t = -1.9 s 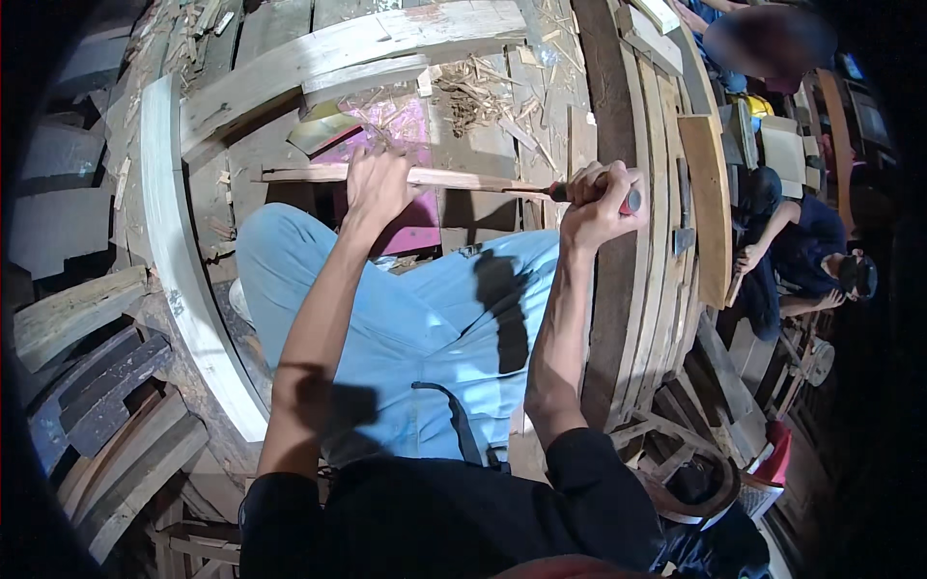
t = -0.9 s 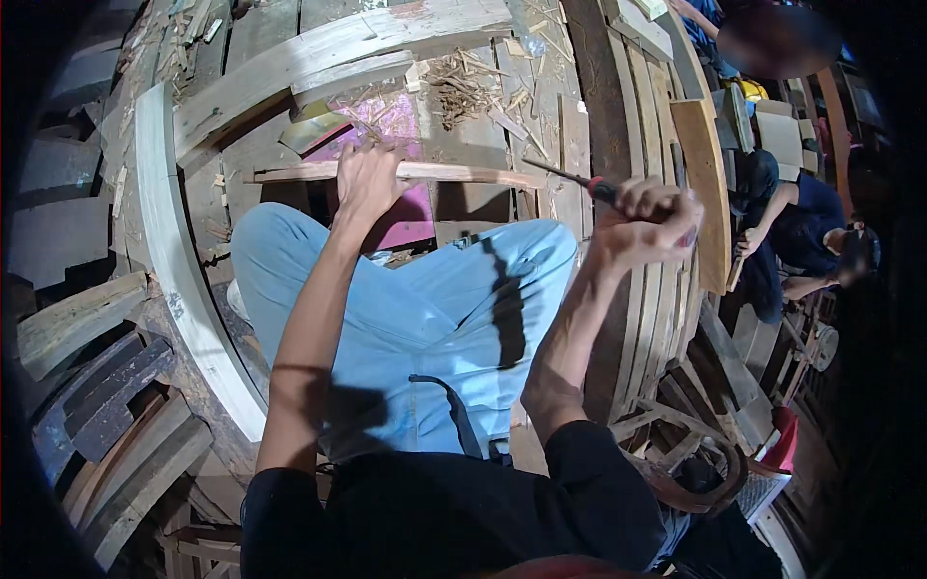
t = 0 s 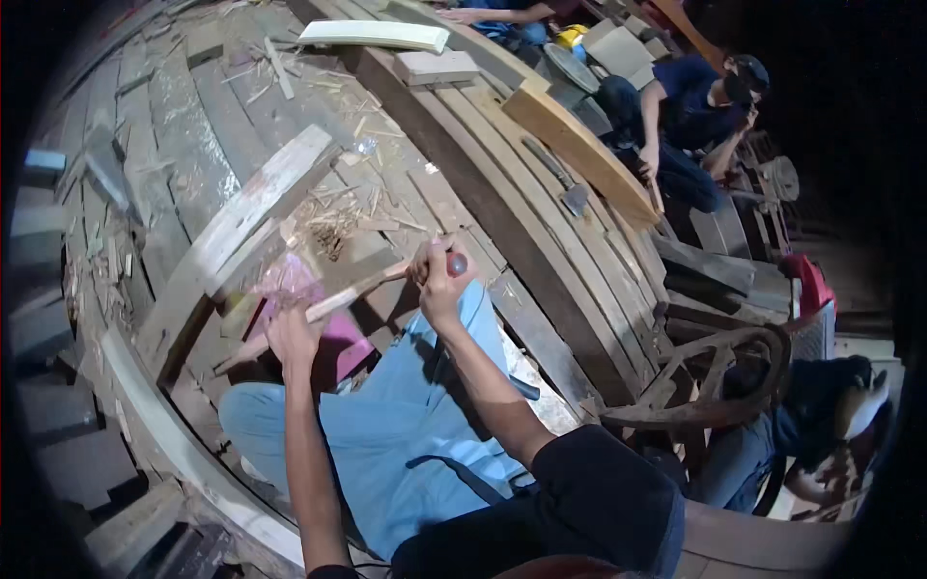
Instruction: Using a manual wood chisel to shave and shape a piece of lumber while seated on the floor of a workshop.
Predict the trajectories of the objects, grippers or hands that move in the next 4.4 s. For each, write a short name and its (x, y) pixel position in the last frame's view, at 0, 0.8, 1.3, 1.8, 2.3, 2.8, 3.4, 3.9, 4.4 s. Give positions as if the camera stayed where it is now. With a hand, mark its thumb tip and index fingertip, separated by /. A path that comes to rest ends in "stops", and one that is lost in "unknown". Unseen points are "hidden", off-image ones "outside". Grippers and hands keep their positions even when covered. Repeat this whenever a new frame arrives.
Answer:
right hand: (435, 238)/(433, 260) (431, 228)/(429, 254) (428, 223)/(427, 246) (427, 223)/(427, 245) (422, 219)/(423, 241) (407, 218)/(410, 245) (419, 221)/(420, 246) (426, 223)/(425, 245) (426, 223)/(425, 244)

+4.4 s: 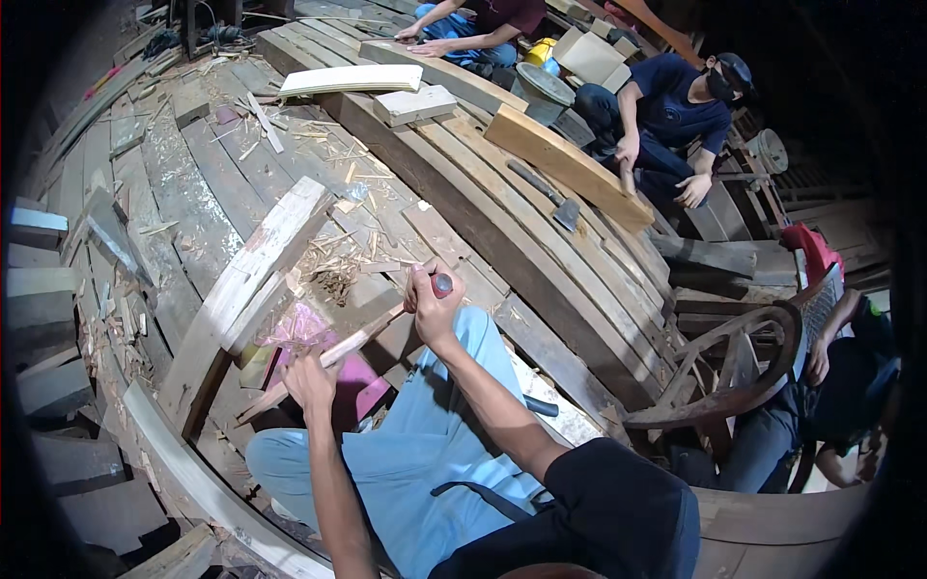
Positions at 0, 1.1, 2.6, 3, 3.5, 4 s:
chisel with red and black handle: (414, 300) (425, 292) (407, 300) (425, 292) (427, 324) (447, 359)
right hand: (415, 265)/(417, 285) (458, 241)/(460, 272) (423, 253)/(431, 277) (454, 242)/(459, 267) (442, 310)/(443, 315) (467, 378)/(473, 365)

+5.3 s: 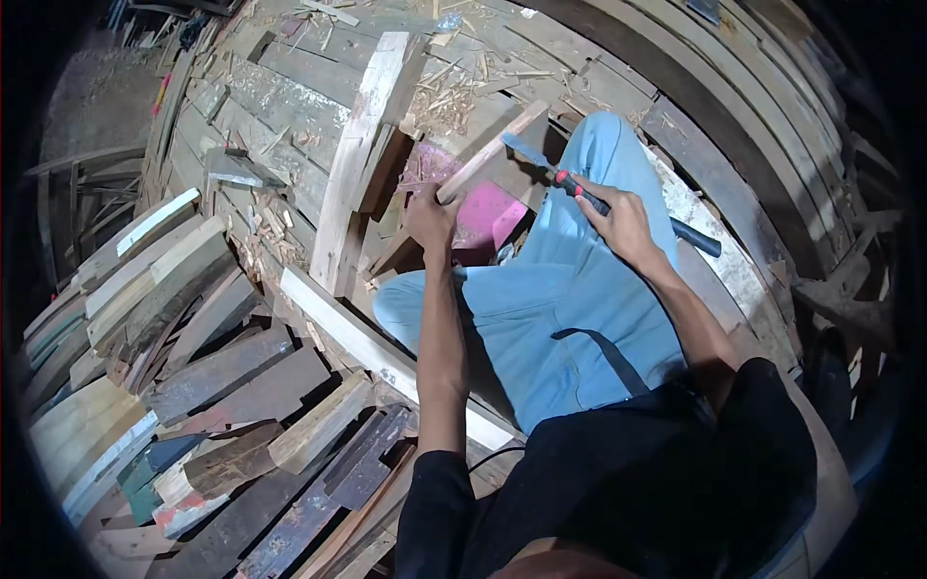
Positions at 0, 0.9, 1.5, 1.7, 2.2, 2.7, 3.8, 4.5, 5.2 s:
chisel with red and black handle: (561, 178) (544, 209) (563, 176) (598, 122) (570, 163) (558, 168) (570, 162) (530, 204) (573, 163)
slim curved wooden strip: (453, 185) (477, 195) (474, 196) (469, 196) (478, 186) (472, 189) (475, 179) (470, 187) (467, 186)
left hand: (465, 193)/(441, 190) (477, 215)/(464, 203) (473, 207)/(466, 199) (470, 209)/(464, 206) (477, 202)/(466, 200) (468, 206)/(457, 203) (475, 199)/(457, 200) stops
right hand: (582, 201)/(577, 179) (567, 230)/(558, 206) (567, 201)/(574, 188) (590, 151)/(593, 149) (581, 166)/(580, 170) (561, 180)/(563, 191) (570, 171)/(573, 167) (536, 210)/(537, 213) (568, 182)/(570, 190)

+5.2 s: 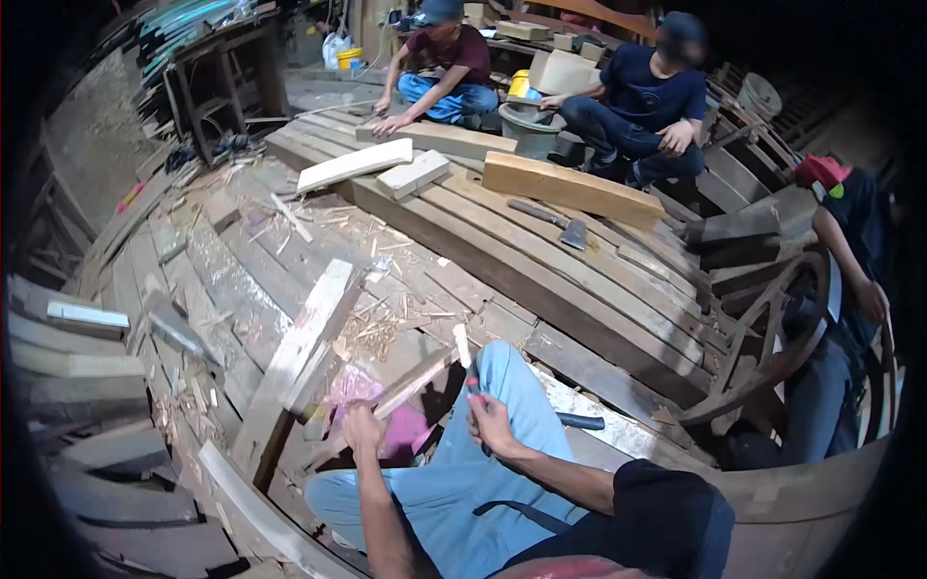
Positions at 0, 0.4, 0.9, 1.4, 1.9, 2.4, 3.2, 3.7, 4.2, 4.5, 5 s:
chisel with red and black handle: (472, 381) (448, 405) (477, 366) (447, 397) stops
right hand: (469, 395)/(470, 402) (456, 421)/(463, 412) (467, 390)/(478, 384) (450, 414)/(461, 409) stops

